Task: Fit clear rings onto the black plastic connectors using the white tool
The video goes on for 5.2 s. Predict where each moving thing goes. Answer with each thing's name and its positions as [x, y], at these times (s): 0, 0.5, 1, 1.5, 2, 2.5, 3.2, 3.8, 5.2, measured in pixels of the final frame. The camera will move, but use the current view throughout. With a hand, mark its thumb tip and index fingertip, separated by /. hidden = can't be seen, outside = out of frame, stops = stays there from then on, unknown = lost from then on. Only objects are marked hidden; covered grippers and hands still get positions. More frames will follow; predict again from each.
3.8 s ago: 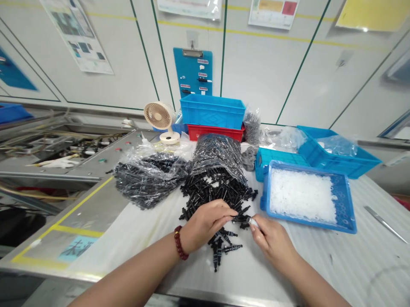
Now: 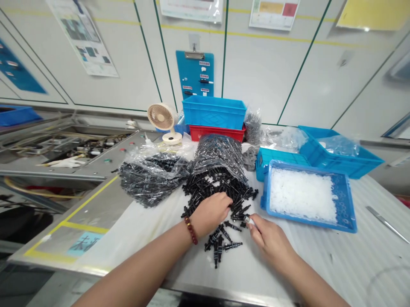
white-tipped ring fitting tool: [250, 222] [249, 228] [246, 233] [247, 233] [247, 233] [249, 234] [252, 220] [250, 222] [249, 229]
black plastic connector: [231, 206] [237, 223] [236, 229] [237, 229] [237, 228] [237, 230] hidden hidden hidden
black plastic connector: hidden hidden hidden hidden hidden hidden hidden [219, 210] [233, 222]
left hand: [227, 208]/[229, 209] [234, 223]/[237, 222] [236, 233]/[236, 230] [240, 230]/[242, 231] [237, 228]/[240, 230] [238, 232]/[240, 231] [220, 211]/[219, 213] [217, 211]/[215, 214] [229, 223]/[231, 225]
right hand: [251, 224]/[251, 233] [251, 229]/[250, 236] [249, 236]/[249, 241] [247, 235]/[249, 243] [247, 234]/[248, 242] [245, 234]/[252, 244] [250, 220]/[254, 231] [250, 224]/[248, 228] [250, 230]/[247, 236]

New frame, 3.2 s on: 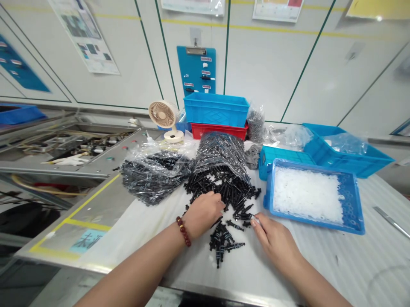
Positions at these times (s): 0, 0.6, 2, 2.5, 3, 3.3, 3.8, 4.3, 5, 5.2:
white-tipped ring fitting tool: [255, 220] [252, 222] [252, 228] [250, 230] [248, 232] [246, 233] [248, 234] stops
black plastic connector: hidden [221, 209] [236, 222] [238, 225] [241, 228] [236, 229] stops
left hand: [222, 210]/[221, 212] [219, 210]/[217, 213] [232, 222]/[233, 224] unknown
right hand: [253, 220]/[256, 231] [253, 223]/[251, 228] [253, 230]/[250, 236] unknown

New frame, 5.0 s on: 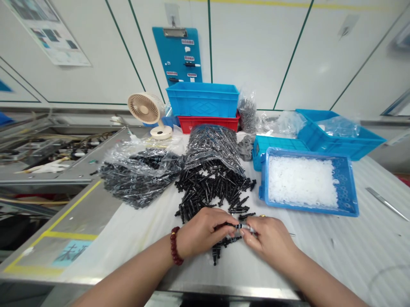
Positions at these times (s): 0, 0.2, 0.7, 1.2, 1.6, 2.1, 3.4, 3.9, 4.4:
white-tipped ring fitting tool: [247, 228] [248, 228] [252, 216] [244, 215] [246, 219] [243, 226] [245, 227] [251, 218] [247, 214]
black plastic connector: hidden hidden hidden [212, 218] [228, 211] [230, 222] [231, 225] [226, 222] hidden
left hand: [236, 229]/[242, 227] [235, 230]/[241, 229] [220, 212]/[225, 207] [210, 220]/[209, 221] [223, 210]/[230, 209] [237, 227]/[237, 225] [236, 228]/[240, 229] [225, 225]/[230, 224] [213, 207]/[212, 208]
right hand: [244, 229]/[253, 237] [244, 227]/[253, 236] [251, 217]/[253, 227] [248, 219]/[239, 210] [251, 222]/[244, 226] [246, 228]/[245, 236] [243, 228]/[251, 239] [249, 220]/[254, 230] [249, 217]/[242, 210]

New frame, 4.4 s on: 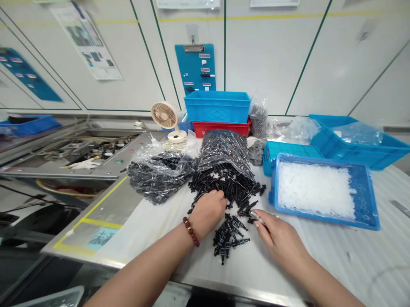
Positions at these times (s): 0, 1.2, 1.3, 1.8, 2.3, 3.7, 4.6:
white-tipped ring fitting tool: [256, 217] [250, 228] [252, 230] [252, 227] [252, 228] [260, 220] [258, 216]
black plastic connector: [227, 205] [237, 223] [238, 226] [239, 223] [238, 223] [232, 225] hidden
left hand: [223, 208]/[221, 210] [244, 228]/[243, 229] [244, 230]/[243, 230] [242, 223]/[248, 224] [240, 222]/[246, 223] [234, 227]/[239, 226] [223, 208]/[229, 208]
right hand: [259, 221]/[251, 214] [255, 232]/[250, 236] [254, 232]/[255, 240] [259, 233]/[249, 234] [258, 233]/[248, 234] [259, 222]/[264, 233] [262, 220]/[256, 219]

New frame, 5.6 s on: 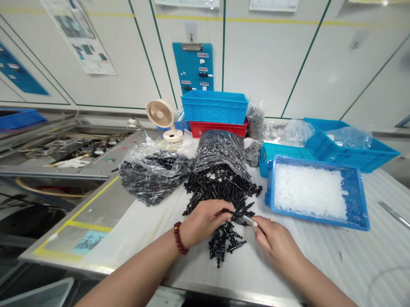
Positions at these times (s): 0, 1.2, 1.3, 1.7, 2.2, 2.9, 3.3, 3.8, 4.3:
white-tipped ring fitting tool: [251, 222] [250, 232] [250, 234] [247, 227] [248, 229] [252, 232] [257, 223] [261, 218] [263, 219]
black plastic connector: [231, 212] [236, 228] [237, 228] [234, 223] [234, 223] [236, 229] [236, 221] [225, 218] hidden
left hand: [230, 215]/[234, 214] [240, 232]/[239, 230] [240, 233]/[240, 232] [237, 225]/[242, 227] [236, 224]/[240, 226] [239, 231]/[245, 233] [232, 222]/[236, 220] [221, 218]/[226, 216] [240, 243]/[243, 224]
right hand: [256, 226]/[249, 228] [248, 232]/[255, 242] [247, 233]/[257, 244] [255, 234]/[245, 234] [252, 231]/[251, 240] [246, 232]/[260, 241] [253, 223]/[264, 236] [255, 216]/[266, 230] [255, 214]/[262, 226]

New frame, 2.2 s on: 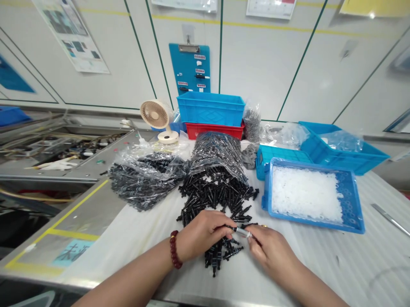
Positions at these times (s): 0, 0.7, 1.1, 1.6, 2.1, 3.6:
white-tipped ring fitting tool: [245, 234] [249, 237] [254, 228] [258, 223] stops
black plastic connector: [231, 229] [233, 235] [233, 226] [221, 223] hidden hidden
bunch of black connectors with rings: [220, 253] [220, 253] [220, 253] [220, 253] [228, 250] [152, 149]
left hand: [233, 229]/[237, 231] [236, 237]/[242, 239] [229, 228]/[233, 225] [217, 223]/[223, 221] [237, 249]/[240, 229] [164, 153]/[169, 152]
right hand: [250, 236]/[248, 245] [243, 237]/[257, 247] [250, 227]/[261, 241] [252, 220]/[263, 234] [252, 219]/[259, 230] [250, 223]/[262, 234]

